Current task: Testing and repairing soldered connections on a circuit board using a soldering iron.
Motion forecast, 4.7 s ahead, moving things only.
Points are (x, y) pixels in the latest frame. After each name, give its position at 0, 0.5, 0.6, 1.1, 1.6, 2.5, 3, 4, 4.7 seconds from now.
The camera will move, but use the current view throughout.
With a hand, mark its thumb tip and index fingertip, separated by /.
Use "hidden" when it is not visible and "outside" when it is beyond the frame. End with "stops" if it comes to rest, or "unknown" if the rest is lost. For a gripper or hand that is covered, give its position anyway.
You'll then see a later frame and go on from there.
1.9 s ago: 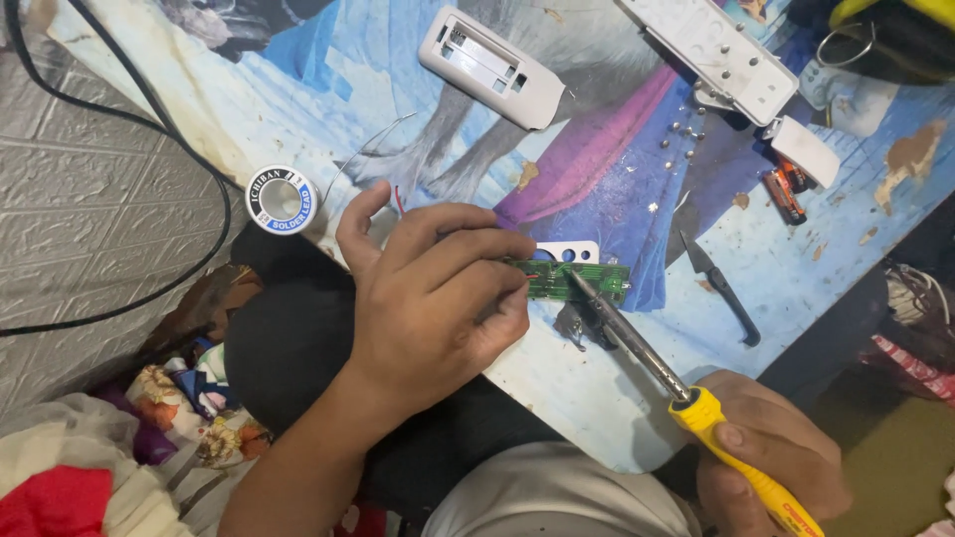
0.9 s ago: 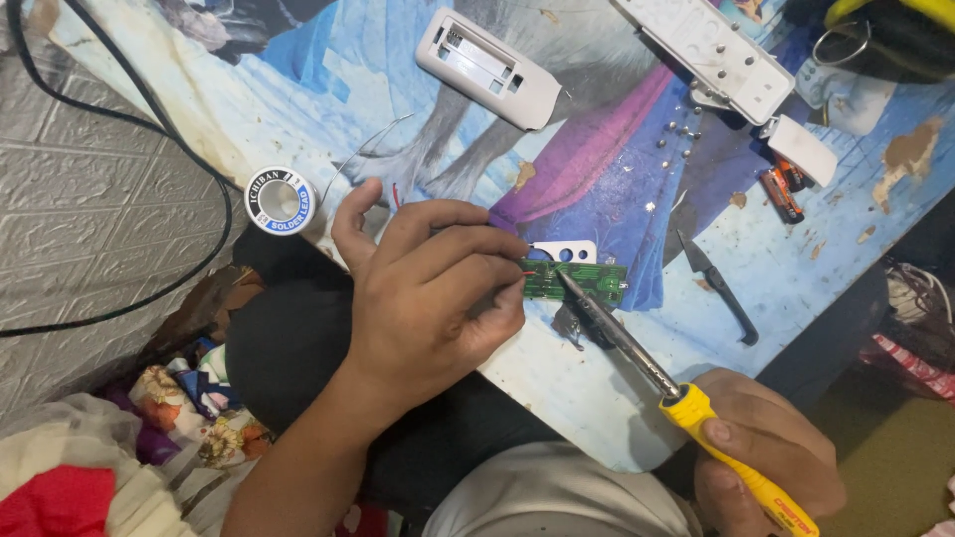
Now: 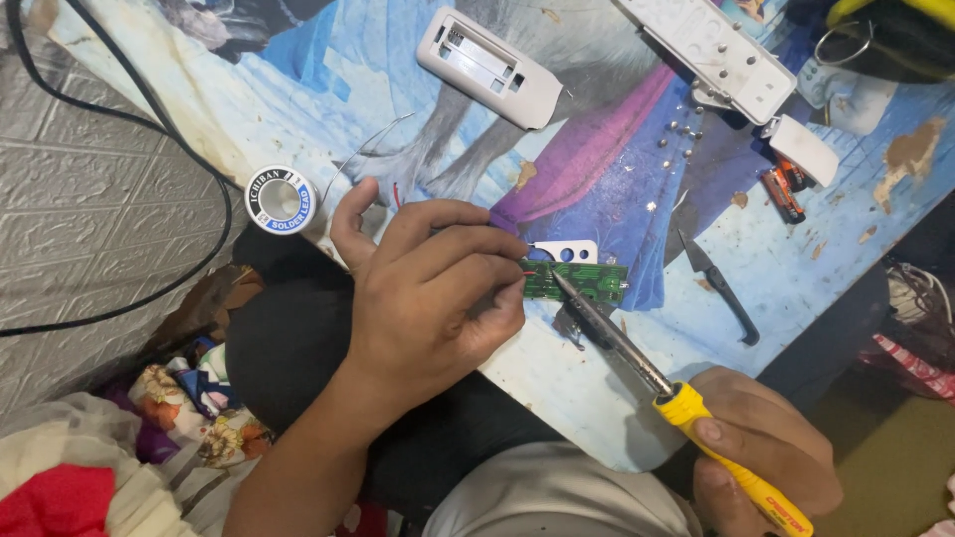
left hand: (516, 267)/(510, 292) (517, 264)/(512, 290) (517, 265)/(512, 291) (517, 266)/(511, 292) (515, 267)/(510, 290) (515, 267)/(510, 291) (515, 269)/(510, 291) (515, 268)/(510, 292) (530, 284)/(528, 262)
right hand: (717, 464)/(705, 424) (715, 465)/(704, 427) (713, 468)/(701, 427) (716, 468)/(703, 425) (718, 468)/(706, 428) (716, 468)/(705, 426) (717, 468)/(706, 428) (720, 463)/(709, 423) (734, 463)/(731, 431)

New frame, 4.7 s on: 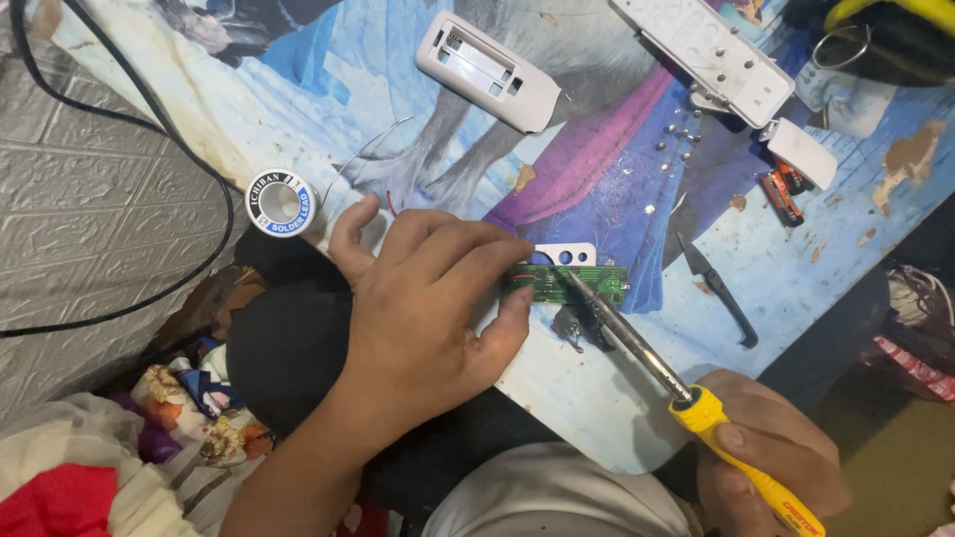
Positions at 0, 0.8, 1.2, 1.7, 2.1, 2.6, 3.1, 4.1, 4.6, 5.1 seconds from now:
yellow-handled soldering iron: (694, 407) (692, 421) (724, 388) (775, 206) (732, 168) (734, 163) (738, 164) (737, 179) (753, 169) (821, 418)
green circuit board with red wire: (567, 283) (564, 296) (562, 301) (596, 301) (588, 302) (587, 304) (589, 306) (583, 314) (596, 309) (561, 254)
left hand: (528, 286)/(526, 264) (525, 298)/(535, 265) (523, 304)/(533, 266) (536, 303)/(551, 234) (540, 304)/(560, 248) (548, 315)/(577, 262) (556, 308)/(583, 261) (542, 305)/(603, 243) (539, 305)/(583, 235) (513, 263)/(523, 187)
right hand: (731, 465)/(729, 433) (731, 479)/(725, 448) (747, 424)/(692, 391) (649, 344)/(739, 287) (632, 305)/(737, 247) (632, 303)/(737, 245) (635, 305)/(742, 249) (634, 319)/(736, 265) (645, 309)/(754, 256) (811, 487)/(761, 390)

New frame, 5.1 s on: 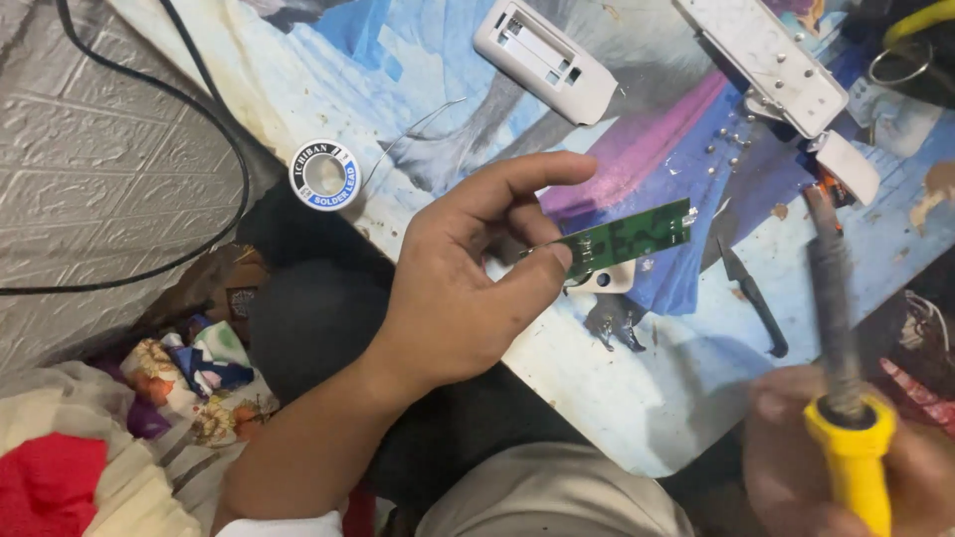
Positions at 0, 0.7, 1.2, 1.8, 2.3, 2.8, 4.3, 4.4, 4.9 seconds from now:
yellow-handled soldering iron: (851, 425) (699, 399) stops
green circuit board with red wire: (615, 242) (618, 226) (623, 220) stops
left hand: (563, 248)/(583, 171) (563, 239)/(578, 161) (560, 236)/(574, 156) stops
right hand: (843, 491)/(784, 395) (748, 454)/(728, 418) (727, 472)/(717, 414) (736, 459)/(727, 413) (728, 468)/(716, 411) (735, 472)/(726, 415) stops

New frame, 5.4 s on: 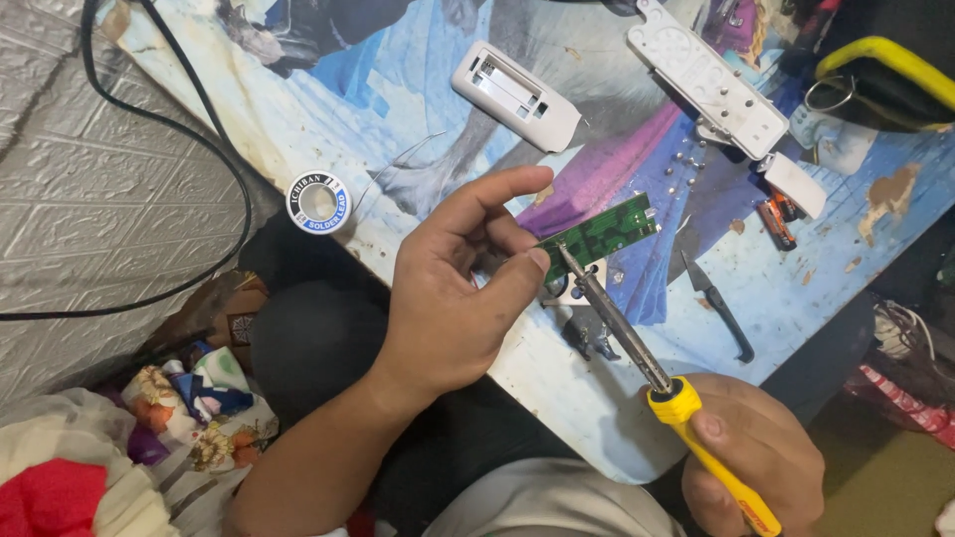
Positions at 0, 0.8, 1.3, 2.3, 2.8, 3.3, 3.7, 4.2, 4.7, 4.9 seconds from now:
yellow-handled soldering iron: (671, 398) (674, 399) (684, 405) (725, 409) (679, 412) (674, 410) (677, 410) (714, 403) (758, 260) (733, 211)
left hand: (539, 252)/(544, 178) (539, 252)/(544, 177) (540, 254)/(545, 180) (540, 253)/(545, 179) (543, 256)/(548, 183) (543, 257)/(548, 183) (544, 255)/(549, 182) (544, 251)/(548, 180) (548, 261)/(553, 188) (554, 268)/(562, 195)
right hand: (711, 470)/(695, 413) (717, 468)/(702, 417) (723, 477)/(715, 424) (716, 458)/(758, 419) (688, 452)/(717, 421) (692, 466)/(702, 432) (696, 461)/(706, 432) (729, 469)/(746, 433) (676, 319)/(717, 323) (643, 284)/(706, 283)

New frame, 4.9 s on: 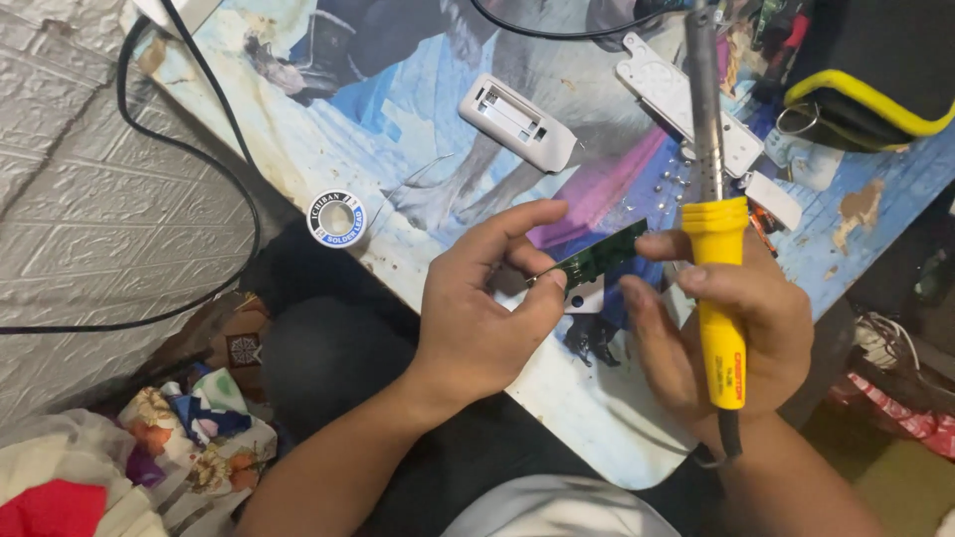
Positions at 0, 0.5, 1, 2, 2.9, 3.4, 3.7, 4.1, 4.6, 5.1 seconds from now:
yellow-handled soldering iron: (713, 219) (738, 229) (744, 237) (735, 236) (700, 240) (697, 240) (696, 235) (722, 238) (700, 234) (698, 231)
green circuit board with red wire: (592, 260) (599, 265) (598, 265) (598, 264) (597, 280) (596, 279) (596, 277) (595, 274) (596, 298) (599, 289)
right hand: (636, 288)/(692, 283) (649, 285)/(708, 283) (655, 289)/(714, 288) (649, 292)/(702, 287) (612, 306)/(674, 299) (611, 308)/(670, 297) (612, 302)/(669, 293) (625, 313)/(692, 300) (660, 317)/(671, 297) (659, 303)/(673, 291)

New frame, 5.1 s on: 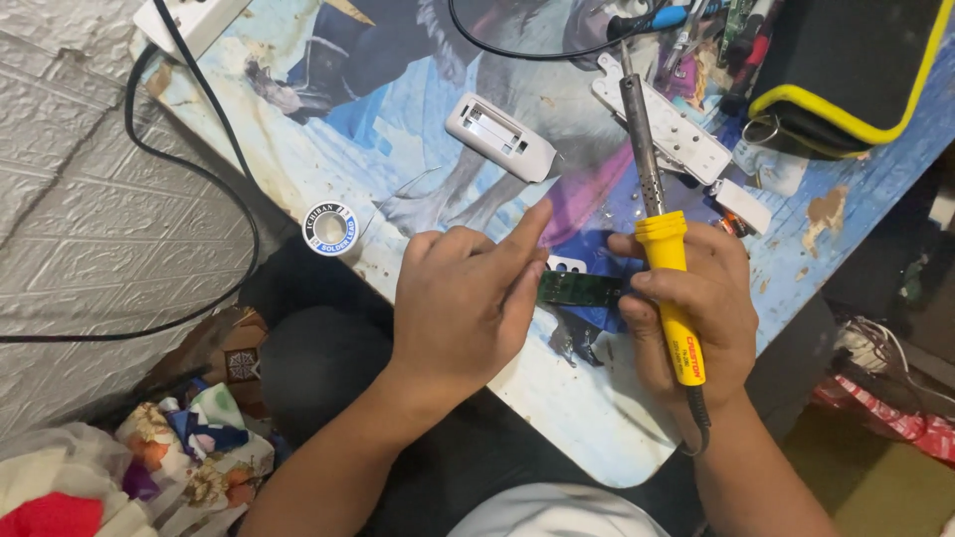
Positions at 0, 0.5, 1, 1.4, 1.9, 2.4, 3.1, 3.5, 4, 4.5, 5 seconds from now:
yellow-handled soldering iron: (660, 230) (662, 228) (683, 238) (709, 276) (714, 372) (691, 382) (672, 387) stops
left hand: (535, 265)/(547, 207) (523, 248)/(535, 204) (437, 218)/(449, 186) (379, 181)/(384, 176) (353, 236)/(353, 223) (511, 298)/(517, 290) (516, 287)/(514, 302) (523, 285)/(510, 305) stops
right hand: (626, 299)/(638, 287) (632, 296)/(641, 286) (665, 320)/(666, 294) (763, 386)/(779, 285) (743, 421)/(753, 382) (725, 422)/(719, 382) (705, 428)/(696, 396) (695, 422)/(688, 394) (697, 417)/(691, 392) (693, 419)/(689, 389) (700, 423)/(694, 393)

